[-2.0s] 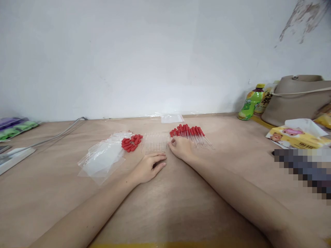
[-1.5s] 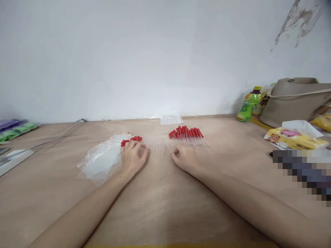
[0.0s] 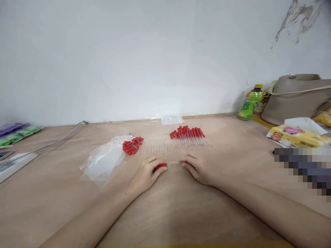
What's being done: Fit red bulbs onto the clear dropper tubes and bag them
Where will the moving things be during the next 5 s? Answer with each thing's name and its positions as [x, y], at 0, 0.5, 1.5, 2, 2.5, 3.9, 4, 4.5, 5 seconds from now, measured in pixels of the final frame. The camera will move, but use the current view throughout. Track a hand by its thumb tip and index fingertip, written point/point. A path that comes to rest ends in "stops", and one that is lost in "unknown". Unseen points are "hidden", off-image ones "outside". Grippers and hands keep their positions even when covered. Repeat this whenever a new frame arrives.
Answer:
red rubber bulb: [161, 165] [166, 167] [167, 169] [163, 165] [164, 170] [179, 137] hidden hidden hidden
clear dropper tube: hidden hidden hidden hidden hidden hidden hidden [166, 152] [184, 160]
left hand: [165, 167]/[167, 165] [168, 168]/[169, 168] [169, 171]/[171, 172] [167, 168]/[169, 166] [170, 172]/[170, 171] [164, 170]/[165, 170] [164, 170]/[165, 170] [163, 168]/[162, 169] [138, 151]/[136, 150]
right hand: [184, 164]/[179, 163] [182, 165]/[176, 166] [180, 166]/[182, 172] [183, 162]/[179, 163] [182, 166]/[181, 170] [177, 138]/[180, 144] [177, 138]/[181, 144] [166, 148]/[171, 151] [188, 163]/[187, 165]

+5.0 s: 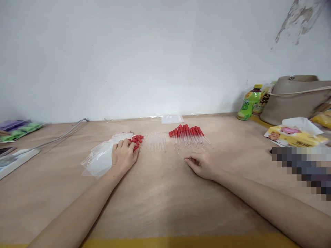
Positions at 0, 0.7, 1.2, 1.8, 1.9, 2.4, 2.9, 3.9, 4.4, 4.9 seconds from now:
clear dropper tube: [183, 158] [185, 157] [183, 159] [175, 160] [175, 160] [175, 165] [175, 163] [175, 165] [175, 165] [184, 144]
red rubber bulb: hidden [154, 154] [161, 161] [165, 160] [165, 160] [167, 166] [163, 164] [165, 166] [165, 162] [179, 135]
left hand: [138, 148]/[136, 147] [152, 156]/[152, 155] [162, 162]/[164, 163] [166, 162]/[168, 163] [166, 162]/[168, 163] [169, 167]/[171, 170] [165, 167]/[168, 162] [169, 169]/[170, 166] [165, 165]/[168, 160] [163, 164]/[167, 161]
right hand: [187, 160]/[186, 163] [189, 156]/[195, 152] [189, 159]/[185, 154] [181, 161]/[178, 163] [181, 162]/[178, 163] [181, 163]/[177, 166] [183, 163]/[180, 164] [180, 164]/[184, 170] [181, 165]/[183, 168] [182, 141]/[186, 148]

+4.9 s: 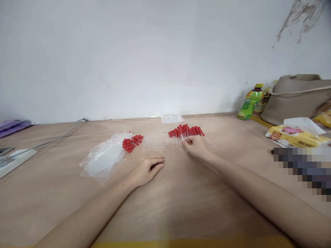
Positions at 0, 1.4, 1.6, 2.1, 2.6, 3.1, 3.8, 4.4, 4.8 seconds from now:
clear dropper tube: hidden [165, 147] [172, 155] [181, 159] [177, 161] [174, 164] [173, 160] [174, 166] [173, 164]
red rubber bulb: hidden [130, 147] [127, 148] [155, 157] [161, 161] [165, 164] [162, 161] [164, 167] [164, 165]
left hand: [163, 165]/[167, 161] [133, 148]/[130, 148] [130, 148]/[128, 148] [155, 158]/[158, 155] [164, 163]/[166, 161] [167, 166]/[169, 165] [166, 163]/[168, 159] [169, 169]/[170, 168] [168, 167]/[170, 165]
right hand: [183, 141]/[186, 148] [167, 147]/[170, 147] [173, 156]/[176, 154] [183, 161]/[190, 157] [185, 160]/[186, 163] [182, 162]/[181, 166] [180, 162]/[179, 162] [180, 165]/[181, 168] [177, 164]/[180, 168]

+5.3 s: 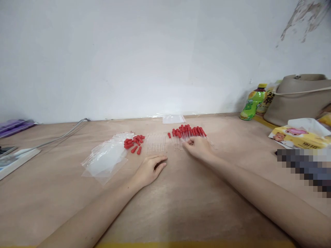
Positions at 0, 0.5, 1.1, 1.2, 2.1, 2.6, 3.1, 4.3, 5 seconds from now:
clear dropper tube: hidden hidden [164, 145] [164, 145] [184, 161] [185, 163] [178, 161] [177, 163] [177, 168]
red rubber bulb: hidden [134, 149] [135, 149] [134, 149] [165, 166] [164, 162] [166, 161] [166, 163] [167, 169]
left hand: [166, 163]/[170, 159] [165, 163]/[170, 160] [138, 147]/[136, 147] [136, 147]/[133, 148] [166, 167]/[169, 161] [165, 164]/[167, 162] [168, 164]/[170, 158] [169, 166]/[171, 164] [171, 172]/[172, 169]
right hand: [184, 142]/[188, 148] [179, 136]/[183, 143] [165, 142]/[168, 146] [165, 143]/[168, 146] [189, 163]/[190, 159] [190, 163]/[192, 164] [184, 162]/[185, 164] [185, 164]/[183, 166] [182, 166]/[183, 172]

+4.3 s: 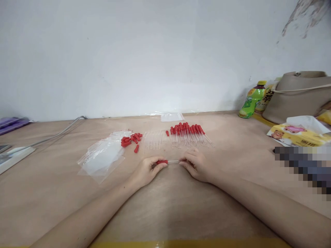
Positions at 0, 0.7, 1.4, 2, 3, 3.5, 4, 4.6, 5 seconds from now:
clear dropper tube: [174, 161] [174, 166] [184, 151] [168, 137] hidden hidden hidden hidden hidden
red rubber bulb: [162, 162] [164, 168] [177, 143] [168, 127] hidden hidden hidden hidden hidden
clear dropper tube: hidden hidden hidden hidden [165, 143] [177, 151] [180, 152] [180, 150] [180, 146]
pile of red rubber bulbs: [131, 141] [131, 141] [131, 141] [131, 141] [133, 139] [138, 138] [141, 141] stops
left hand: [166, 165]/[168, 163] [168, 171]/[170, 168] [163, 166]/[166, 156] [165, 168]/[169, 159] [135, 137]/[134, 132] [139, 138]/[141, 135] [138, 138]/[137, 137] [132, 147]/[136, 143] [136, 148]/[142, 142]
right hand: [182, 162]/[181, 164] [180, 164]/[180, 170] [186, 155]/[186, 158] [169, 133]/[172, 139] [165, 141]/[169, 143] [181, 151]/[182, 154] [183, 153]/[185, 156] [186, 150]/[187, 152] [187, 151]/[180, 148]

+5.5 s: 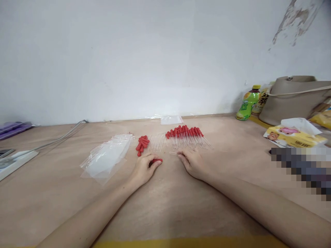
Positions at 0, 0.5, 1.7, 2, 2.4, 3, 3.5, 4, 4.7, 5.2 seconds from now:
clear dropper tube: [176, 153] [172, 162] [172, 165] [171, 166] [176, 159] [198, 138] hidden hidden hidden hidden
red rubber bulb: [157, 160] [160, 162] [162, 166] [162, 167] [167, 160] [196, 130] hidden hidden hidden hidden
clear dropper tube: hidden hidden hidden hidden hidden hidden hidden [166, 147] [180, 160] [185, 158]
red rubber bulb: hidden hidden hidden hidden hidden hidden hidden [138, 149] [134, 149] [156, 158]
left hand: [160, 160]/[162, 162] [163, 164]/[165, 162] [166, 169]/[168, 166] [166, 169]/[168, 166] [163, 165]/[164, 154] [164, 166]/[168, 161] [164, 165]/[169, 160] [142, 150]/[141, 149] [138, 146]/[137, 146] [153, 160]/[157, 156]
right hand: [181, 155]/[178, 156] [176, 162]/[172, 162] [176, 164]/[175, 165] [174, 165]/[174, 167] [179, 159]/[179, 161] [192, 134]/[195, 138] [171, 142]/[171, 144] [168, 143]/[169, 146] [184, 160]/[188, 158] [187, 157]/[188, 159]

